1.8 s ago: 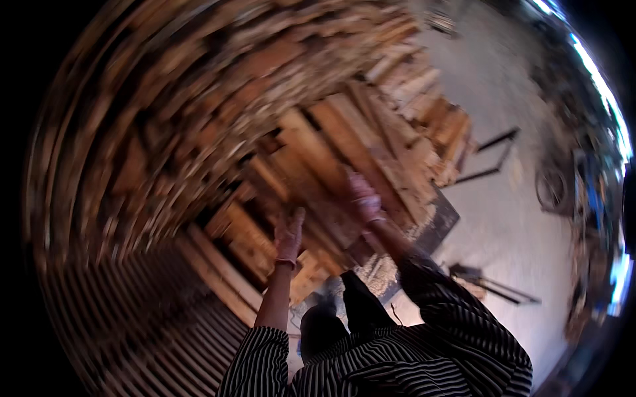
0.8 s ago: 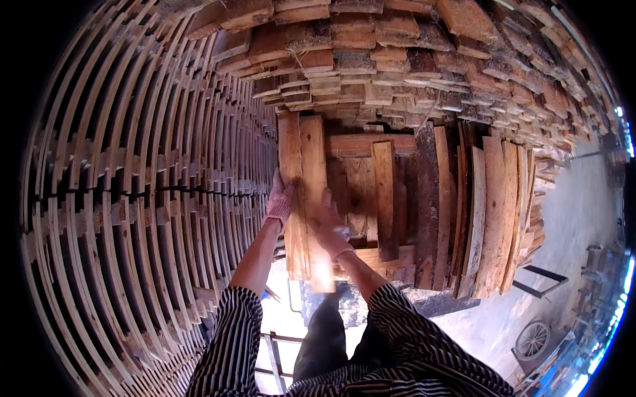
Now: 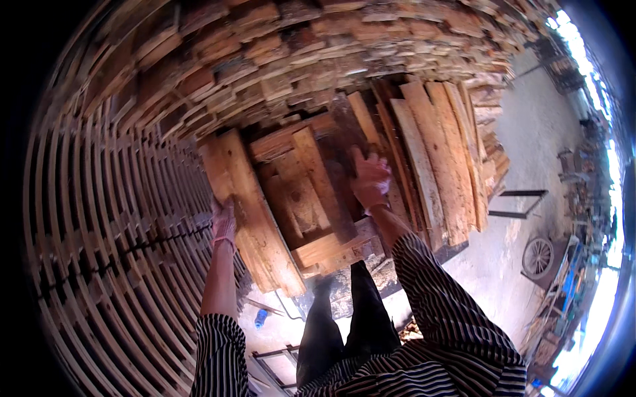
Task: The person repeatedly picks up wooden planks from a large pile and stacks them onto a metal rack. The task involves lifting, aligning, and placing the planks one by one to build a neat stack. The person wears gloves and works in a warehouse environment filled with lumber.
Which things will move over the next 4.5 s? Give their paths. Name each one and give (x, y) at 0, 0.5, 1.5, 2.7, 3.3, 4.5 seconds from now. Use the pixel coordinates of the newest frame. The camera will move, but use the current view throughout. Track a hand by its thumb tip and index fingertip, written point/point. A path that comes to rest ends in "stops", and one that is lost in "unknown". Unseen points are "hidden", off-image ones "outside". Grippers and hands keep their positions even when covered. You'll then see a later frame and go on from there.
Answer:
dark bark-covered plank: (360, 164) (286, 196) (279, 217) stops
long tan plank: (383, 164) (383, 164) (370, 169) (296, 209) hidden hidden
medium pale plank: hidden hidden (417, 159) (350, 185) (301, 211) (301, 211)
yellowish knotty plank: hidden hidden hidden hidden (364, 177) (324, 179)
right hand: (352, 178)/(359, 148) (277, 181)/(278, 163) (363, 179)/(363, 153) (346, 210)/(351, 175) (368, 179)/(392, 152) (315, 179)/(322, 153)

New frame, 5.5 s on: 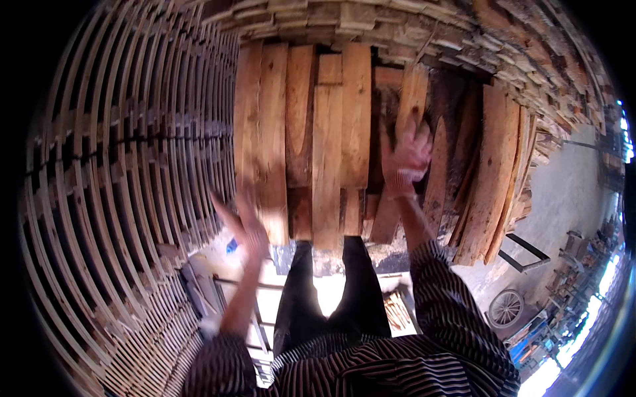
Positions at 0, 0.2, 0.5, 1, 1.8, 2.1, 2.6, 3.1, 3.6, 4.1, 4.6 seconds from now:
slim tan plank: (404, 149) (391, 146) (372, 140) (369, 140) hidden hidden hidden hidden hidden hidden hidden
bark plank with pointed pale patch: (438, 159) (438, 159) (438, 159) (441, 152) (391, 148) (380, 142) (372, 135) stops
narrow brown offcut: hidden hidden hidden hidden (441, 118) (441, 118) (467, 129) (523, 164) (461, 140) (510, 182) (510, 182)
short rough plank: hidden hidden hidden (466, 136) (466, 136) (466, 136) (457, 126) (449, 117) (335, 167) (296, 128) (261, 127)
long reddish plank: (487, 174) (487, 174) (487, 174) (487, 174) (487, 174) (487, 174) (487, 174) (472, 174) (471, 150) (478, 157) (418, 135)
left hand: (243, 202)/(213, 191) (322, 264)/(328, 254) (346, 243)/(333, 227) (334, 237)/(326, 228) (347, 225)/(325, 213) (337, 227)/(364, 222) (355, 234)/(379, 246) (451, 138)/(445, 132) (355, 206)/(340, 189) (312, 162)/(282, 143) (369, 174)/(342, 120)
right hand: (383, 135)/(416, 115) (372, 145)/(404, 130) (360, 137)/(384, 116) (413, 158)/(440, 137) (364, 164)/(379, 140) (382, 130)/(404, 109) (423, 166)/(442, 139) (477, 165)/(490, 137) (397, 142)/(422, 116) (465, 161)/(486, 149) (423, 134)/(424, 122)

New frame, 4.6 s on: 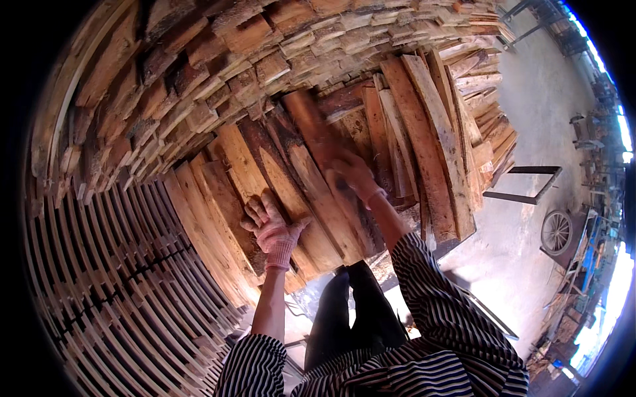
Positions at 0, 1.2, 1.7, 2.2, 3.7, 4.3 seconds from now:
broad orange-brown plank: (421, 144) (315, 168) (345, 169) (338, 160) stops
long golden plank: (443, 139) (443, 139) (467, 121) (466, 141) (454, 122) (291, 192)
bunch of thin planks: hidden (432, 134) (432, 134) (427, 148) (460, 135) (463, 128)
small wooden offcut: hidden hidden hidden (395, 141) (267, 210) (277, 266)
left hand: (309, 220)/(260, 193) (292, 222)/(247, 201) (373, 187)/(341, 160) (413, 153)/(399, 154) (286, 226)/(252, 215) (277, 214)/(298, 178)
right hand: (333, 160)/(334, 146) (313, 180)/(319, 163) (419, 156)/(433, 127) (449, 142)/(460, 119) (474, 147)/(472, 121) (352, 237)/(324, 189)

